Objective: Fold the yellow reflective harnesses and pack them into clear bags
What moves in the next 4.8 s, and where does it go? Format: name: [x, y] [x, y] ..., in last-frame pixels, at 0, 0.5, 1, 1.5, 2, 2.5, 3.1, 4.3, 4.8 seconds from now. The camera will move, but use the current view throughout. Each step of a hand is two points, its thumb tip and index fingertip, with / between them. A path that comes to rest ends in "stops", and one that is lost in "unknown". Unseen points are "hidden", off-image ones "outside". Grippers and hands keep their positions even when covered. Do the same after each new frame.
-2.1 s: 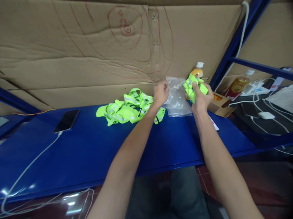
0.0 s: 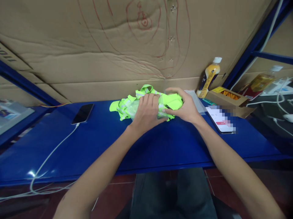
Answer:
yellow reflective harness: [169, 103] [165, 108] [165, 107] [161, 107] [159, 107] [158, 109] [155, 117] [158, 115] [159, 113]
clear plastic bag: [146, 108] [143, 110] [143, 111] [139, 110] [141, 110] [144, 110] [155, 115] [157, 112] [160, 113]
left hand: [168, 117]/[160, 98] [165, 118]/[164, 103] [165, 118]/[163, 100] [162, 113]/[158, 96] [163, 112]/[155, 92] [165, 110]/[161, 91] [166, 113]/[158, 98] [165, 101]/[159, 101] [154, 95]/[153, 104]
right hand: [163, 110]/[165, 93] [161, 113]/[166, 102] [162, 115]/[164, 100] [159, 112]/[158, 100] [157, 110]/[156, 103] [160, 114]/[156, 105] [165, 111]/[167, 112] [164, 102]/[165, 102] [168, 97]/[169, 101]

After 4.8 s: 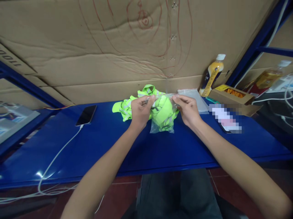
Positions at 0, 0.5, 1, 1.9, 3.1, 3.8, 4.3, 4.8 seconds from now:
yellow reflective harness: [163, 114] [165, 118] [162, 120] [162, 117] [163, 115] [164, 122] [163, 116] [146, 108]
clear plastic bag: [163, 113] [164, 116] [162, 117] [159, 118] [161, 117] [161, 122] [161, 116] [137, 110]
left hand: [157, 95]/[156, 104] [165, 97]/[158, 109] [164, 96]/[161, 103] [168, 103]/[164, 108] [157, 97]/[158, 100] [165, 99]/[162, 107] [170, 107]/[165, 104] [147, 92]/[144, 93]
right hand: [171, 97]/[172, 101] [165, 106]/[166, 102] [163, 108]/[165, 115] [163, 105]/[165, 108] [171, 99]/[173, 100] [164, 105]/[167, 106] [166, 104]/[168, 98] [165, 102]/[167, 101]

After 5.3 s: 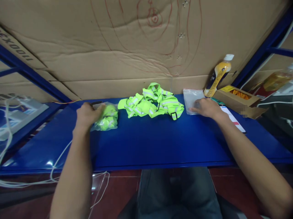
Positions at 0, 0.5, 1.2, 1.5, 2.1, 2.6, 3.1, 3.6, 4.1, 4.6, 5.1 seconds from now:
clear plastic bag: [105, 117] [103, 111] stops
yellow reflective harness: [163, 100] [163, 100] [162, 95] [171, 79] [180, 75] [172, 82] [165, 84] [175, 88] [172, 92] [170, 95] [170, 93]
clear plastic bag: [195, 100] [185, 90] [199, 96] stops
left hand: [110, 104]/[94, 109] [139, 93]/[135, 95] [165, 98]/[166, 99] [171, 76]/[166, 66] [166, 86]/[157, 83] [170, 76]/[163, 76] [174, 71]/[164, 76] [179, 83]/[176, 61] [160, 47]/[160, 58] [166, 72]/[159, 75] [163, 63]/[160, 68]
right hand: [190, 108]/[195, 104] [187, 93]/[189, 92] [172, 110]/[169, 97] [171, 73]/[176, 72] [190, 47]/[195, 53] [178, 52]/[183, 52] [169, 81]/[172, 66] [169, 54]/[175, 64] [170, 63]/[178, 63] [168, 63]/[173, 55] [167, 69]/[171, 67]

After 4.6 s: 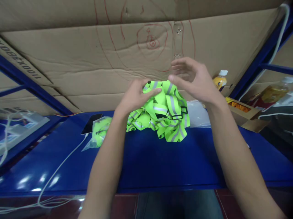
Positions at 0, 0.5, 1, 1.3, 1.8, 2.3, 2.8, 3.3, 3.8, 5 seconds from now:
yellow reflective harness: [168, 109] [168, 108] [172, 109] [172, 114] [170, 117] [169, 116] [169, 119] [168, 119] [166, 120] hidden
left hand: [164, 89]/[157, 91] [160, 81]/[158, 85] [165, 91]/[162, 94] [167, 95]/[167, 96] [170, 90]/[163, 80] [172, 96]/[170, 88] [168, 99]/[166, 94] [164, 100]/[160, 96] [161, 97]/[157, 98] unknown
right hand: [164, 83]/[169, 75] [164, 89]/[168, 85] [172, 67]/[180, 78] [165, 90]/[168, 80] [164, 83]/[169, 87] [164, 77]/[168, 84] [166, 99]/[160, 86] [164, 95]/[160, 90] [164, 96]/[164, 95] unknown

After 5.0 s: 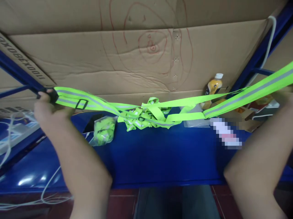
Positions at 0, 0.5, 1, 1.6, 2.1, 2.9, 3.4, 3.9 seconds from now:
yellow reflective harness: hidden [168, 129] [167, 132] [170, 132] [165, 131] [164, 122] [158, 121] [162, 114]

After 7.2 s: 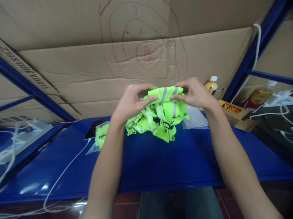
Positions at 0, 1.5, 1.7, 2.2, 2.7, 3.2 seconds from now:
yellow reflective harness: [168, 108] [164, 104] [164, 105] [157, 100] [163, 106] [162, 104]
left hand: [164, 100]/[161, 93] [166, 101]/[163, 96] [166, 95]/[161, 98] [159, 103]/[155, 92] [164, 96]/[163, 93] [158, 93]/[157, 97]
right hand: [168, 99]/[174, 99] [167, 106]/[172, 106] [168, 98]/[168, 100] [159, 104]/[153, 90] [166, 106]/[173, 104] [166, 96]/[154, 86]

